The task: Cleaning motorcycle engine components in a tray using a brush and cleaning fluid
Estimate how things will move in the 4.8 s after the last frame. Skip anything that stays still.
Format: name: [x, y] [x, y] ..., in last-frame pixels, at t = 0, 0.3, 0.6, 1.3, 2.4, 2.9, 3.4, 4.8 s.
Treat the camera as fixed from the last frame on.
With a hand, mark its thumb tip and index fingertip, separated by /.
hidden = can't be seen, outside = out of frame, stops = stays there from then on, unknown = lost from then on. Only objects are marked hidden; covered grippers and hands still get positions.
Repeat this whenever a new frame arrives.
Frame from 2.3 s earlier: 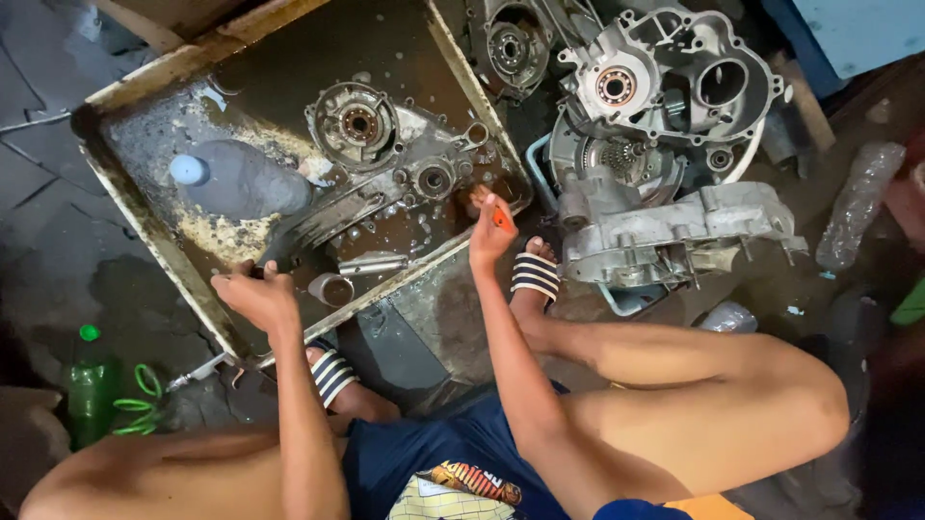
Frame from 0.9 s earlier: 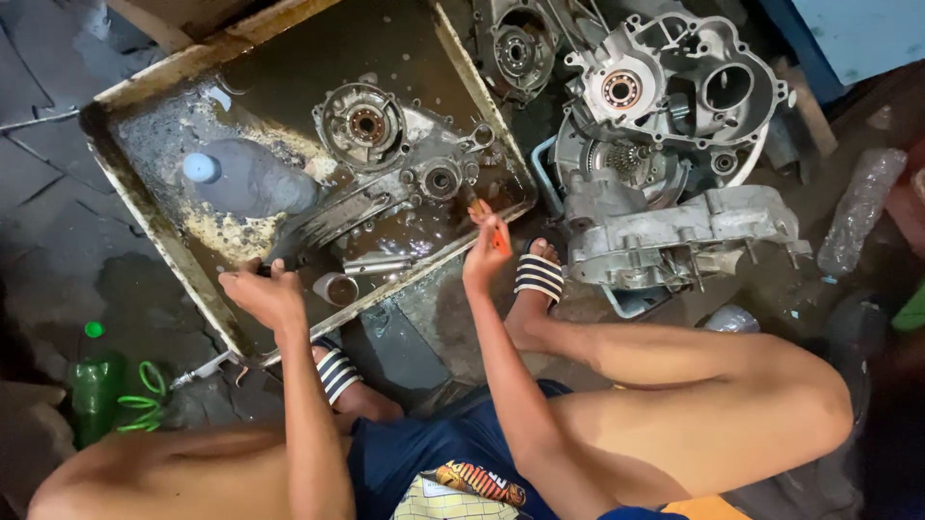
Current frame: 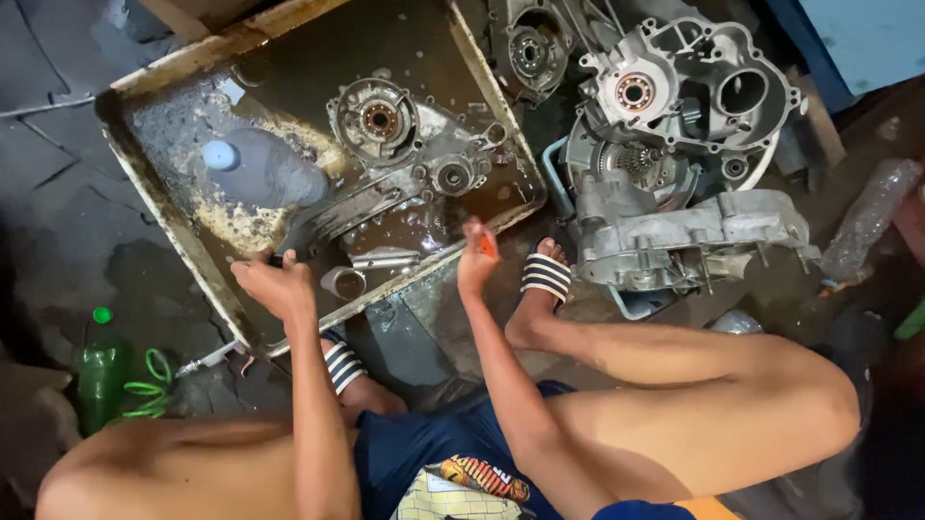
orange-handled brush: [483, 241] [495, 233] [491, 234] [438, 250] [412, 244] [419, 255] [433, 271] [410, 262]
clear plastic bottle with blue cap: [263, 168] [263, 168] [263, 168] [263, 168] [263, 168] [263, 168] [263, 168] [157, 147]
metal crankcase half with long arm: [406, 170] [406, 171] [404, 170] [406, 176] [399, 178] [399, 179] [392, 184] [374, 176]
left hand: [293, 255]/[273, 257] [292, 254]/[275, 258] [288, 252]/[271, 255] [297, 253]/[277, 254] [295, 253]/[277, 255] [296, 251]/[277, 252] [295, 250]/[269, 251] [181, 160]/[137, 124]
right hand: [477, 226]/[471, 226] [494, 219]/[485, 216] [490, 220]/[484, 218] [431, 249]/[423, 234] [395, 235]/[394, 228] [403, 248]/[398, 242] [431, 279]/[424, 260] [217, 152]/[201, 102]

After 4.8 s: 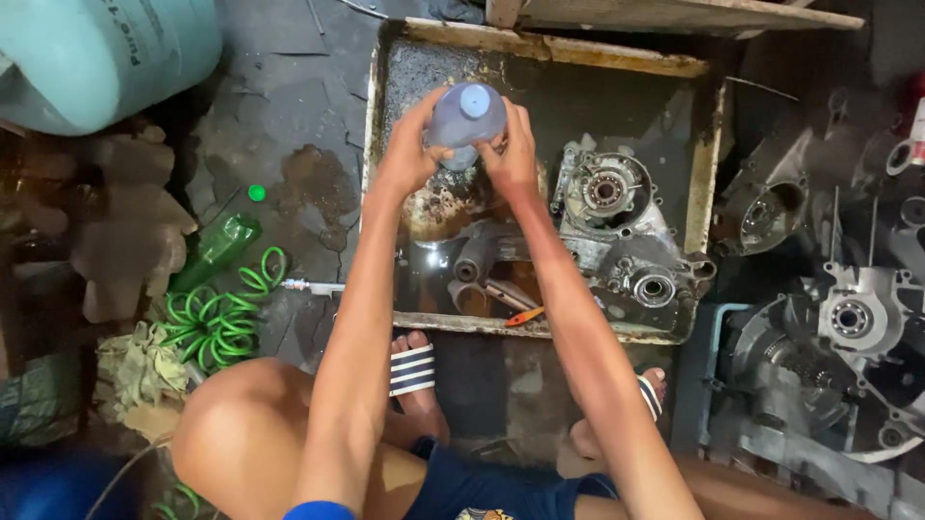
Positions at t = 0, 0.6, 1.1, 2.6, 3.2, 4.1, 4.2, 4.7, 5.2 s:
clear plastic bottle with blue cap: [467, 123] [513, 118] stops
metal crankcase half with long arm: [596, 246] [596, 246] [598, 257] [580, 241] [572, 216] [569, 207] stops
left hand: [466, 140]/[453, 88] [468, 248]/[447, 238] [468, 278]/[454, 259] [438, 183]/[428, 174] [428, 151]/[414, 156] [429, 155]/[419, 162] [430, 154]/[420, 161] [430, 158]/[420, 169] [436, 163]/[433, 186]
right hand: [477, 140]/[500, 96] [584, 270]/[590, 259] [688, 328]/[703, 324] [708, 296]/[694, 301] [712, 214]/[711, 232] [635, 274]/[697, 200] [637, 270]/[686, 195] [646, 261]/[671, 188] [641, 269]/[667, 208]

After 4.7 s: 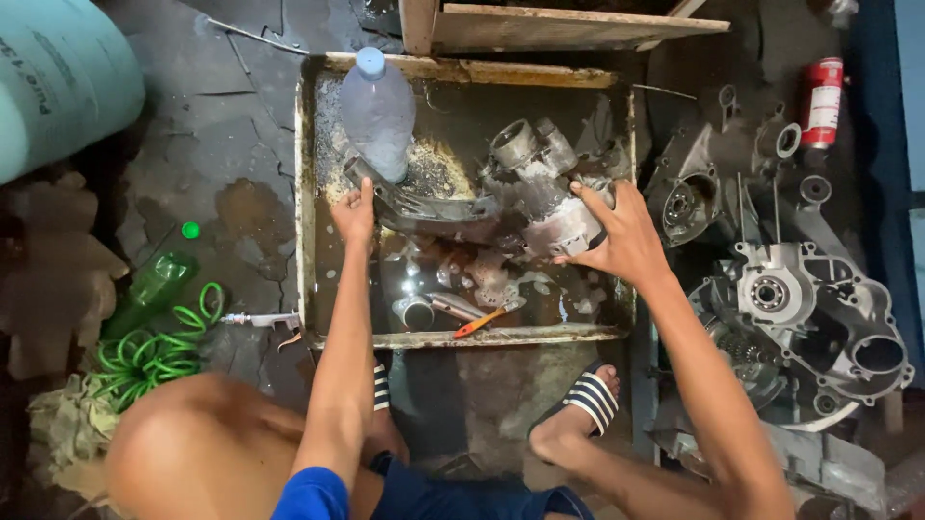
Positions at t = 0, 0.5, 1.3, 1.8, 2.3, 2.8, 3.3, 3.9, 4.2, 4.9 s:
metal crankcase half with long arm: [503, 211] [505, 214] [502, 227] [507, 251] [500, 253] [498, 232] [494, 218] [498, 221] [496, 231] [490, 234]
left hand: [367, 183]/[360, 194] [370, 186]/[373, 209] [373, 195]/[371, 223] [376, 187]/[351, 217] [372, 192]/[361, 209] [359, 186]/[360, 193] [362, 186]/[352, 190] [370, 169]/[348, 177] [374, 169]/[350, 172] [401, 136]/[343, 92]
right hand: [565, 258]/[574, 186] [562, 266]/[575, 206] [557, 283]/[568, 230] [570, 296]/[596, 228] [576, 276]/[598, 227] [570, 247]/[596, 207] [553, 197]/[579, 175] [573, 174]/[588, 183] [573, 199]/[584, 213] [575, 180]/[593, 159]

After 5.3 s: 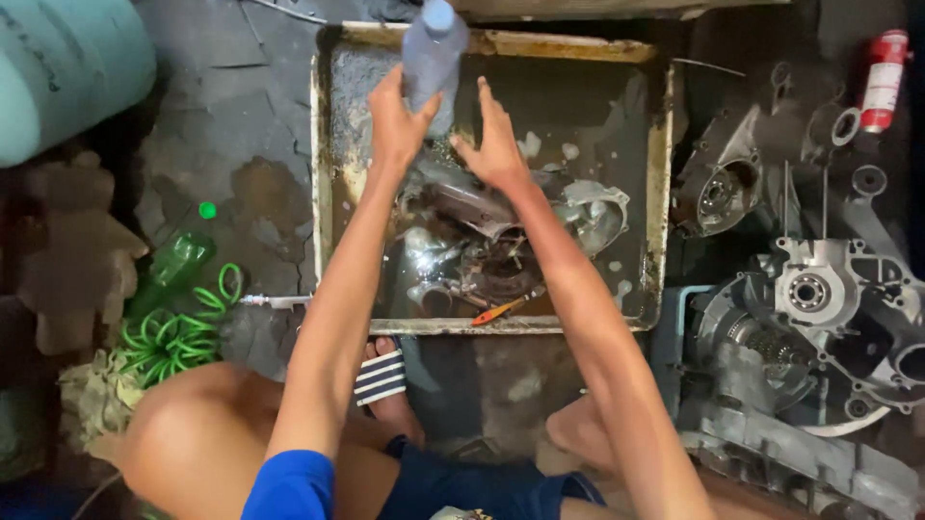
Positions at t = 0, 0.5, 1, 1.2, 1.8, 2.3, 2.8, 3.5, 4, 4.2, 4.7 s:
clear plastic bottle with blue cap: [432, 69] [611, 235] [638, 369] [658, 433] [619, 421] [552, 421] [516, 393] [610, 377] [618, 389] [613, 399] [560, 405]
left hand: [438, 93]/[424, 76] [523, 128]/[517, 70] [578, 264]/[572, 268] [583, 290]/[580, 297] [518, 276]/[521, 277] [469, 264]/[475, 260] [459, 261]/[461, 256] [463, 267]/[464, 266] [455, 267]/[459, 267] [457, 266]/[461, 266] [429, 269]/[437, 274]
right hand: [453, 138]/[483, 80] [534, 151]/[548, 106] [594, 281]/[611, 269] [602, 315]/[618, 295] [580, 316]/[601, 303] [525, 325]/[534, 314] [497, 311]/[508, 299] [593, 316]/[603, 313] [584, 328]/[598, 324] [582, 341]/[596, 336] [536, 357]/[548, 347]

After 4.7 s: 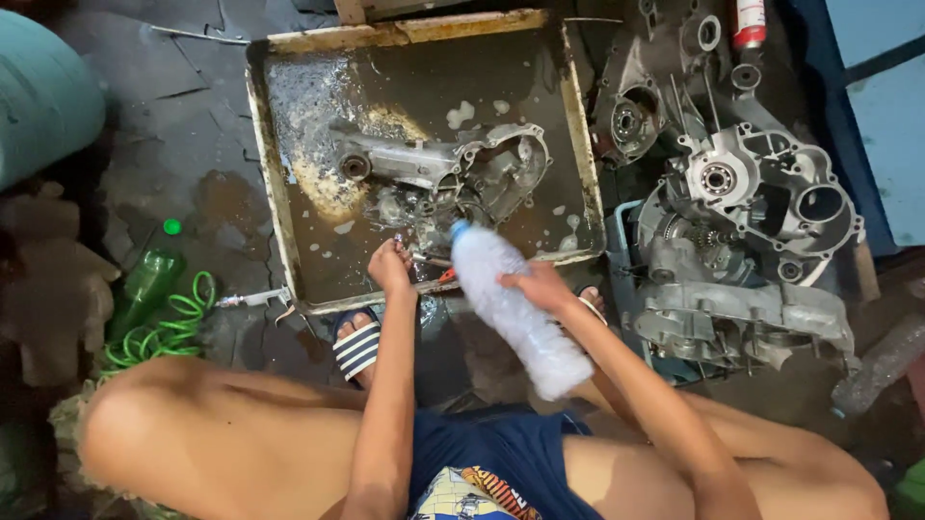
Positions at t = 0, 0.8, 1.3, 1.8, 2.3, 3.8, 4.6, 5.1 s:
orange-handled brush: [448, 274] [448, 274] [448, 274] [448, 274] [448, 274] hidden [512, 283] [504, 277]
clear plastic bottle with blue cap: [516, 308] [559, 319] [553, 263] [455, 237] [358, 210] [339, 201] stops
left hand: [392, 241]/[400, 244] [392, 239]/[394, 239] [390, 239]/[390, 237] [408, 240]/[398, 198] [348, 229]/[323, 184] [457, 276]/[454, 278] [475, 237]/[453, 226] [422, 188]/[417, 156]
right hand: [494, 283]/[507, 278] [535, 288]/[545, 287] [548, 241]/[563, 237] [453, 253]/[470, 217] [363, 230]/[371, 188] [462, 281]/[456, 263] [506, 279]/[503, 287] [503, 266]/[492, 280]

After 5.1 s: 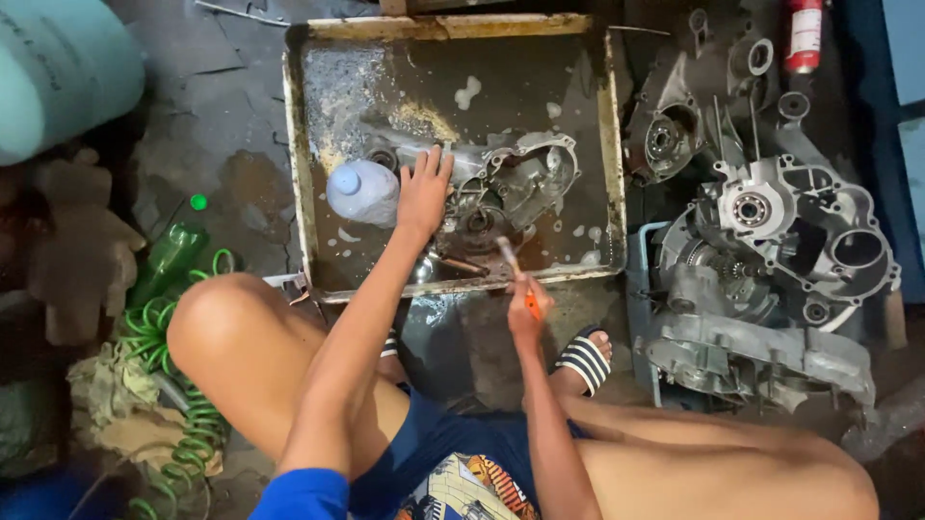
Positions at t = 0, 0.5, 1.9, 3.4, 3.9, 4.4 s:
orange-handled brush: [523, 286] [495, 213] [529, 195] [479, 246] [471, 257] [478, 246]
left hand: [449, 190]/[448, 158] [436, 184]/[445, 161] [434, 190]/[452, 164] [430, 196]/[448, 162] stops
right hand: [524, 276]/[511, 289] [490, 202]/[483, 216] [523, 185]/[508, 190] [476, 232]/[468, 250] [471, 241]/[463, 257] [477, 240]/[471, 252]

